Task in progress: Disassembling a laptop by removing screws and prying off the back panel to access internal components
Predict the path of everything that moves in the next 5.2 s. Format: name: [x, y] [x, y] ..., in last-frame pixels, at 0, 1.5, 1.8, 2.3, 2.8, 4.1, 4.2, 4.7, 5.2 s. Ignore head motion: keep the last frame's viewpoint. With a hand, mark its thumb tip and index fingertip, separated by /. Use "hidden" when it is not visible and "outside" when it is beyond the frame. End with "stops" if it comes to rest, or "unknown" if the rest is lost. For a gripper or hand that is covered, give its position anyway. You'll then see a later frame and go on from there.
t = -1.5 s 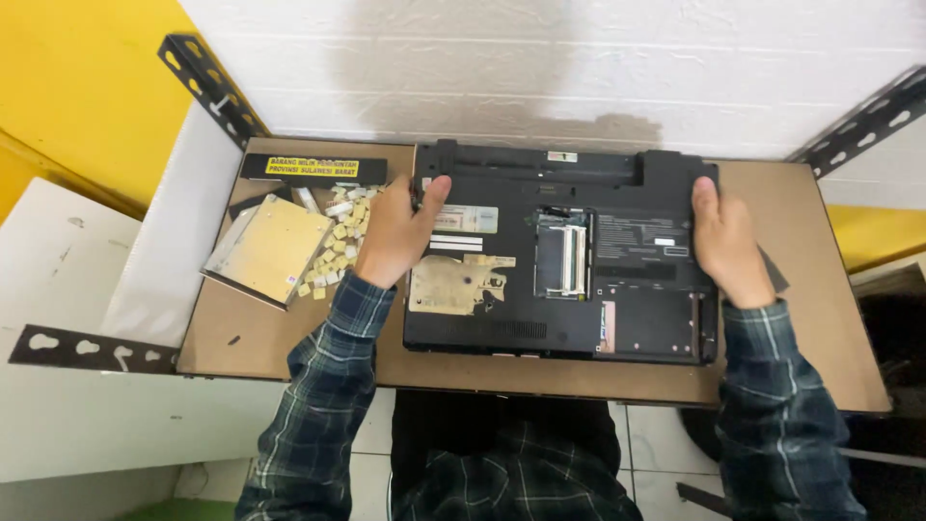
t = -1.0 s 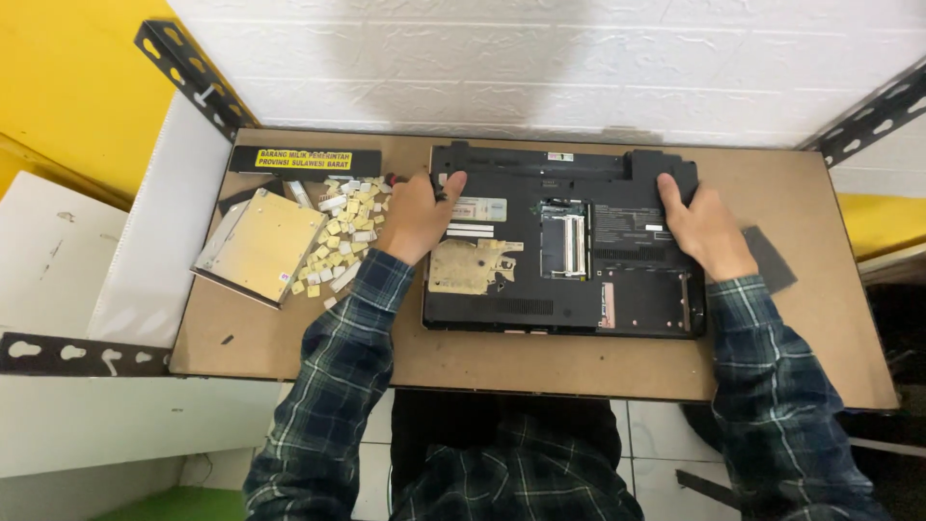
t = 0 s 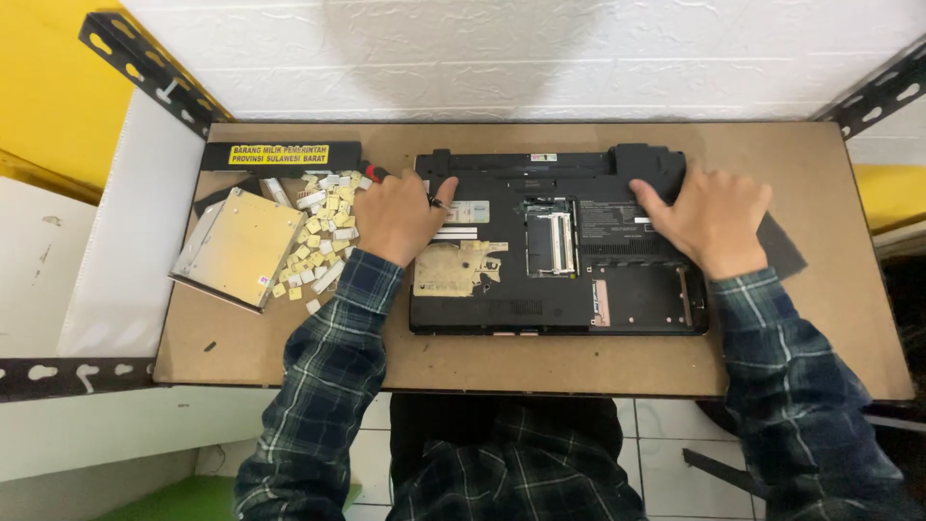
black laptop bottom cover: [556, 240] [553, 237] [554, 238] [563, 220] [566, 210] [547, 220] [549, 214] [581, 204] [592, 258]
red and black screwdriver: [391, 181] [504, 158] [501, 157] [376, 116] [386, 121] [386, 130] [385, 125] [378, 119] [392, 121]
left hand: [452, 181]/[411, 208] [513, 196]/[510, 186] [503, 190]/[504, 185] [438, 146]/[396, 138] [435, 151]/[386, 143] [432, 150]/[390, 148] [429, 148]/[385, 146] [417, 155]/[372, 145] [404, 141]/[373, 143]
right hand: [630, 181]/[698, 206] [569, 198]/[574, 181] [569, 194]/[575, 175] [574, 183]/[594, 161] [578, 179]/[596, 162] [554, 201]/[562, 192] [594, 190]/[600, 180] [697, 233]/[727, 191] [755, 311]/[790, 255]

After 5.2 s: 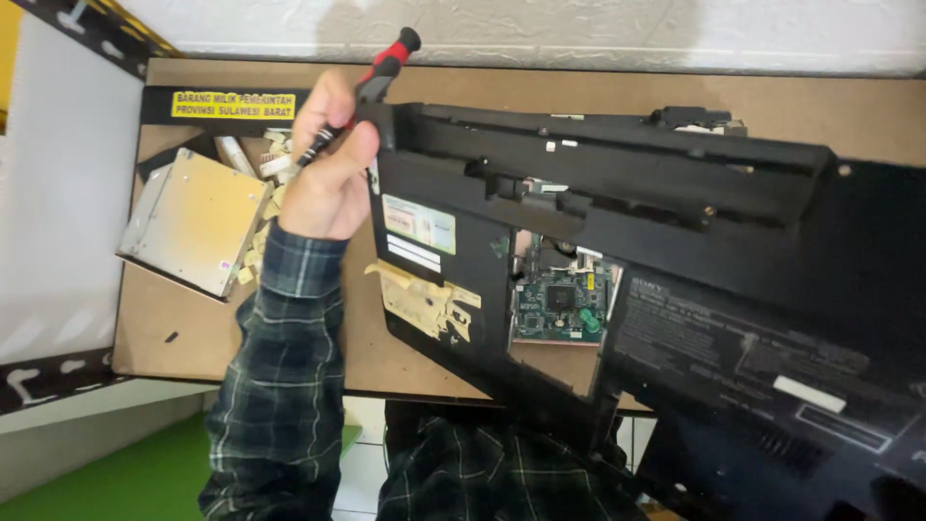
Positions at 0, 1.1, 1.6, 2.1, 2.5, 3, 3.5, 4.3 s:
black laptop bottom cover: [622, 297] [494, 345] [496, 337] [510, 308] [539, 292] [595, 332] [614, 257] [552, 254]
red and black screwdriver: [356, 97] [171, 194] [171, 190] [147, 230] [133, 261] [185, 290] [221, 168] hidden
left hand: [373, 130]/[333, 126] [41, 243]/[133, 263] [53, 236]/[142, 257] [37, 298]/[130, 307] [39, 350]/[131, 346] [305, 370]/[283, 358] [178, 158]/[279, 122] [394, 122]/[403, 109]
right hand: [818, 360]/[883, 297] [628, 457]/[622, 480] [636, 447]/[620, 473] [684, 379]/[696, 391] [737, 349]/[737, 360] [807, 416]/[803, 383] [819, 348]/[841, 283] [734, 293]/[696, 253]

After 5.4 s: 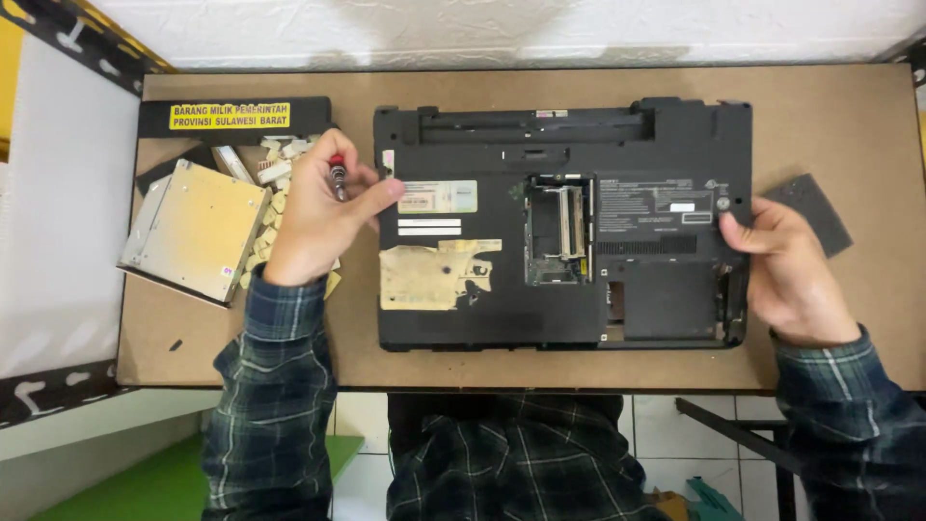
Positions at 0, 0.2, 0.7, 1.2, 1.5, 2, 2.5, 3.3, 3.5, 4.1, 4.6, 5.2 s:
black laptop bottom cover: [564, 229] [568, 215] [561, 223] [558, 215] [559, 208] [556, 217] [552, 212] [561, 220] stops
red and black screwdriver: [337, 174] [341, 167] [357, 170] [352, 157] [344, 151] [351, 160] [347, 161] [365, 164] [370, 166] [379, 171] [428, 104] [518, 105]
left hand: [398, 184]/[357, 179] [407, 183]/[364, 179] [412, 188]/[377, 189] [407, 158]/[370, 172] [401, 153]/[364, 168] [404, 164]/[370, 176] [400, 157]/[365, 173] [415, 160]/[382, 177] [417, 163]/[384, 177] [423, 175]/[397, 179] [487, 185]/[468, 170] [526, 169]/[520, 146]
right hand: [722, 217]/[700, 197] [715, 204]/[714, 184] [691, 196]/[735, 217] [702, 182]/[724, 152] [710, 169]/[731, 144] [707, 180]/[727, 158] [696, 185]/[721, 143] [729, 180]/[730, 144] [725, 187]/[733, 161] [722, 185]/[723, 168] [619, 202]/[627, 181] [543, 165]/[555, 171]

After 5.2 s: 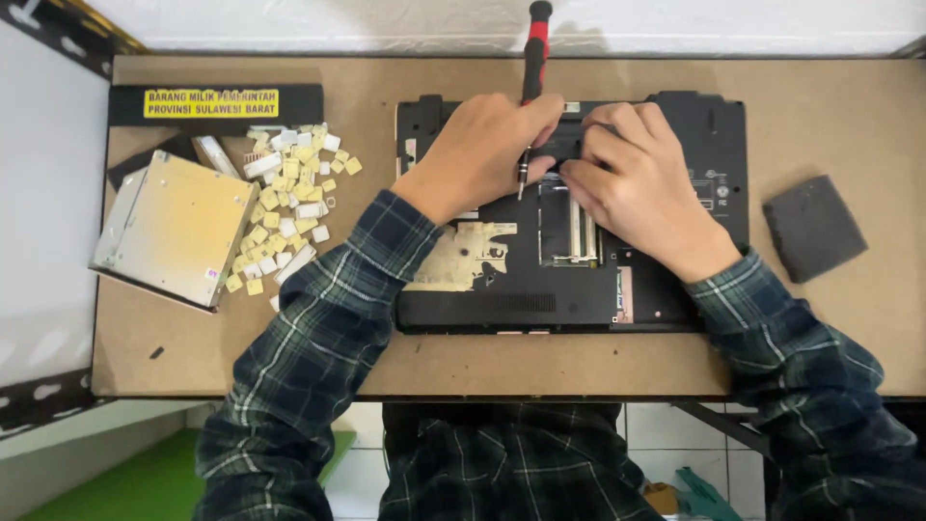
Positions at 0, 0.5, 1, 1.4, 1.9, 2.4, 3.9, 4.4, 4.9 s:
red and black screwdriver: [531, 95] [528, 91] [520, 90] [539, 112] [552, 124] [521, 111] [529, 120] [525, 111] [517, 103]
left hand: [537, 164]/[533, 140] [541, 163]/[533, 132] [545, 162]/[529, 130] [524, 159]/[536, 162] [533, 161]/[554, 166] [542, 161]/[541, 144] [544, 164]/[550, 150] [543, 149]/[547, 133] [536, 143]/[541, 125]
right hand: [557, 161]/[570, 168] [554, 159]/[572, 183] [567, 178]/[566, 174] [565, 156]/[558, 165] [579, 182]/[577, 178] [575, 167]/[587, 169] [572, 170]/[578, 169] stops

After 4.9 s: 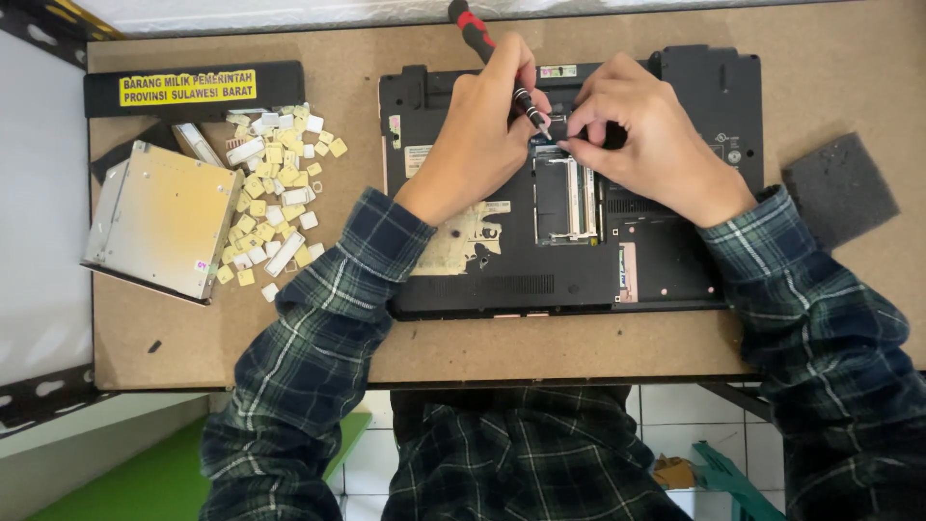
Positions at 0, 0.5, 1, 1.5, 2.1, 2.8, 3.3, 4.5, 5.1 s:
black laptop bottom cover: [572, 188] [573, 185] [575, 185] [574, 184] [573, 185] [573, 185] [571, 186] [573, 189] [590, 182]
red and black screwdriver: [499, 69] [535, 79] [524, 91] [522, 91] [509, 84] [526, 94] [523, 72] [510, 55] outside
left hand: [523, 112]/[525, 93] [539, 107]/[547, 115] [535, 147]/[545, 124] [552, 152]/[542, 117] [546, 140]/[529, 114] [532, 139]/[543, 123] [537, 143]/[541, 102] [549, 141]/[530, 91] [587, 20]/outside
right hand: [561, 142]/[574, 140] [566, 138]/[568, 141] [567, 148]/[573, 146] [563, 143]/[564, 142] [574, 139]/[571, 135] [566, 148]/[567, 119] [567, 146]/[565, 112] [579, 138]/[575, 103] [591, 115]/[605, 100]

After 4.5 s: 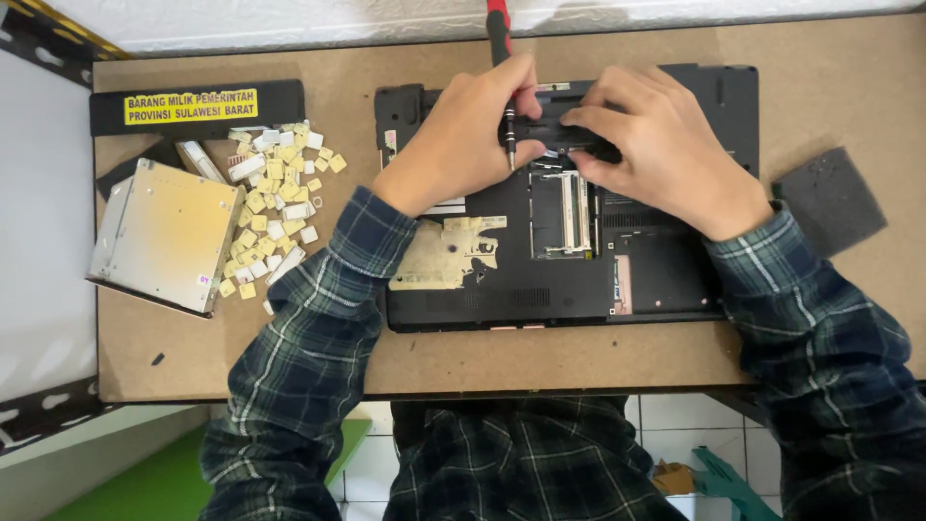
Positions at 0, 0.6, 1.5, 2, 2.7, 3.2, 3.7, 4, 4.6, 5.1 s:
black laptop bottom cover: [567, 203] [582, 198] [597, 208] [584, 203] [578, 204] [575, 204] [577, 201] [578, 203] [577, 203] [570, 204]
red and black screwdriver: [503, 75] [547, 13] [582, 60] [564, 54] [559, 62] [552, 63] [553, 66] [548, 65] [549, 67] [550, 72]
left hand: [543, 157]/[523, 110] [578, 41]/[552, 20] [566, 166]/[590, 69] [535, 139]/[577, 69] [539, 140]/[573, 90] [537, 150]/[556, 95] [527, 134]/[560, 90] [542, 146]/[556, 99] [547, 147]/[555, 103] [553, 157]/[562, 110]
right hand: [573, 153]/[568, 119] [582, 134]/[595, 120] [601, 140]/[612, 123] [596, 143]/[603, 123] [584, 145]/[592, 117] [583, 150]/[591, 123] [585, 145]/[594, 120] [584, 144]/[593, 118] [562, 160]/[594, 116] [559, 162]/[587, 118]

